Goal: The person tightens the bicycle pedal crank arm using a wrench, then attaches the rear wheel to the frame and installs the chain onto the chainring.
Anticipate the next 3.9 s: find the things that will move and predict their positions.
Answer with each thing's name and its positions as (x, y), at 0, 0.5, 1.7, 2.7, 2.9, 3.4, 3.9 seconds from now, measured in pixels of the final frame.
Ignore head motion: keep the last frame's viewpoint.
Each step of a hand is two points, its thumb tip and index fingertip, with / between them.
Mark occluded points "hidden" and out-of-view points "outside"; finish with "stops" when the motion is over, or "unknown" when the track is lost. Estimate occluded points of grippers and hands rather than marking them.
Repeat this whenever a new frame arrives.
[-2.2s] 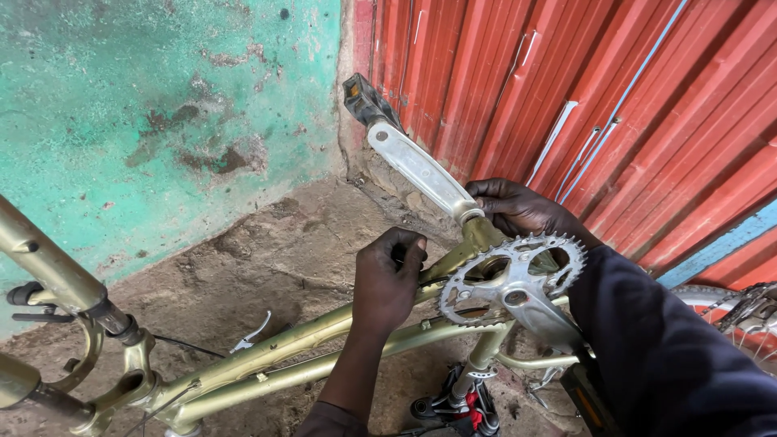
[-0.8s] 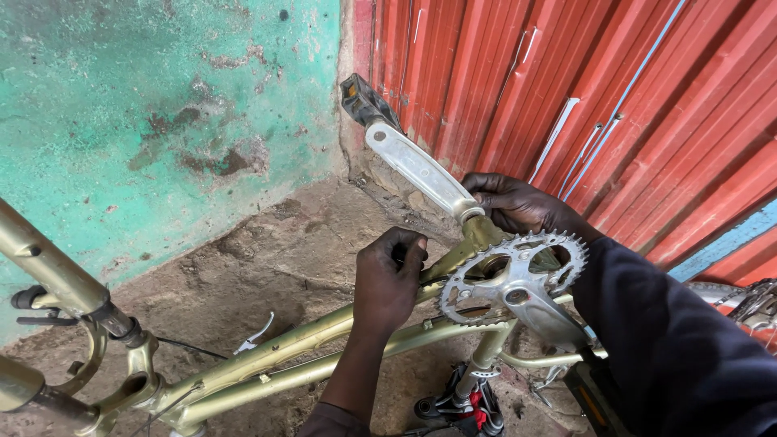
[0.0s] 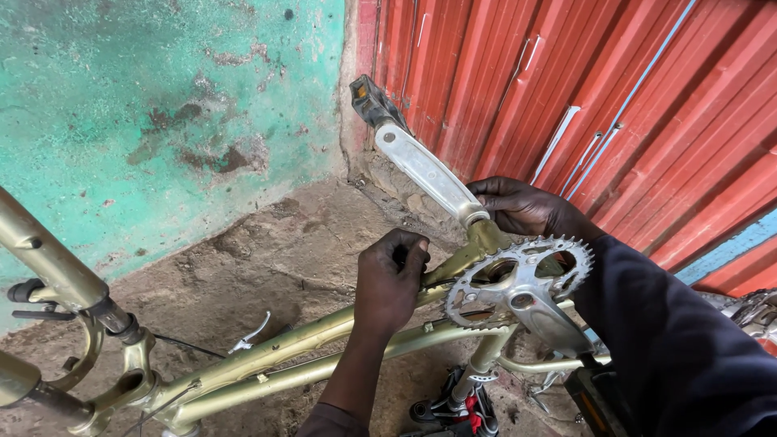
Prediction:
left hand: (423, 245)/(427, 253) (422, 244)/(428, 251) (441, 417)/(435, 420) (448, 435)/(428, 422) outside/(428, 425) (418, 395)/(385, 418) (364, 296)/(382, 322)
right hand: (480, 201)/(467, 196) (476, 190)/(461, 192) outside outside outside (419, 428)/(425, 426) (486, 395)/(482, 377)

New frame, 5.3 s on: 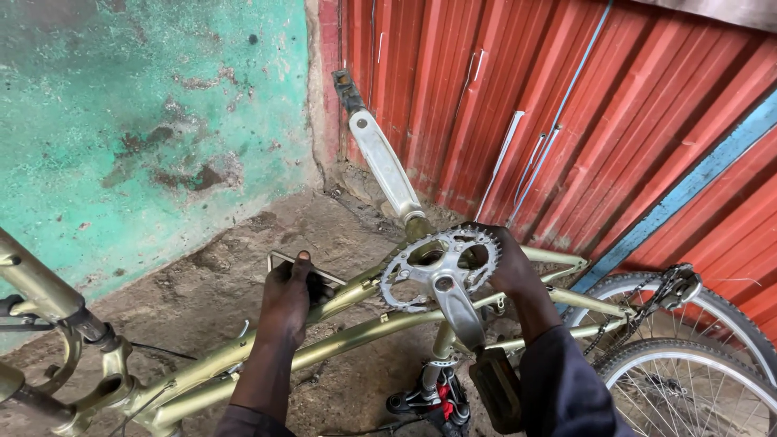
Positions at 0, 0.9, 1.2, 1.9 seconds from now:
L-shaped metal hex wrench: (303, 266) (375, 183) hidden hidden
left hand: (302, 253)/(312, 272) (388, 189)/(394, 202) (397, 188)/(406, 199) (376, 176)/(397, 194)
right hand: (460, 254)/(454, 246) (448, 186)/(440, 205) (411, 175)/(414, 186) (401, 169)/(400, 185)

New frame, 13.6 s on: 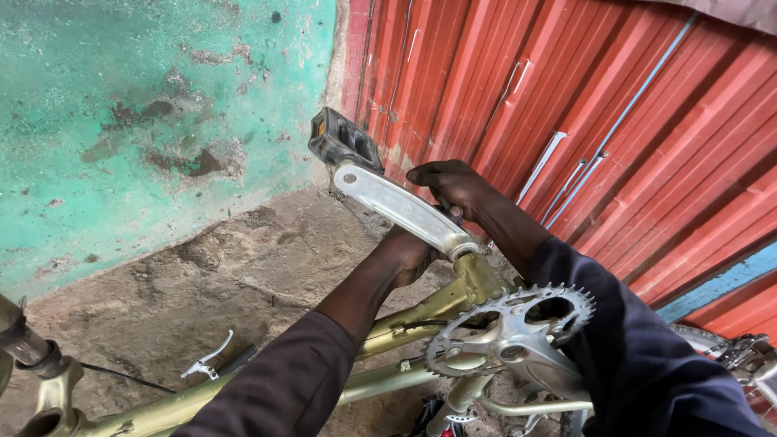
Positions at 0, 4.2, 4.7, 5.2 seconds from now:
right hand: (416, 174)/(418, 186) (431, 176)/(411, 173) (452, 181)/(437, 190) (437, 204)/(438, 214)

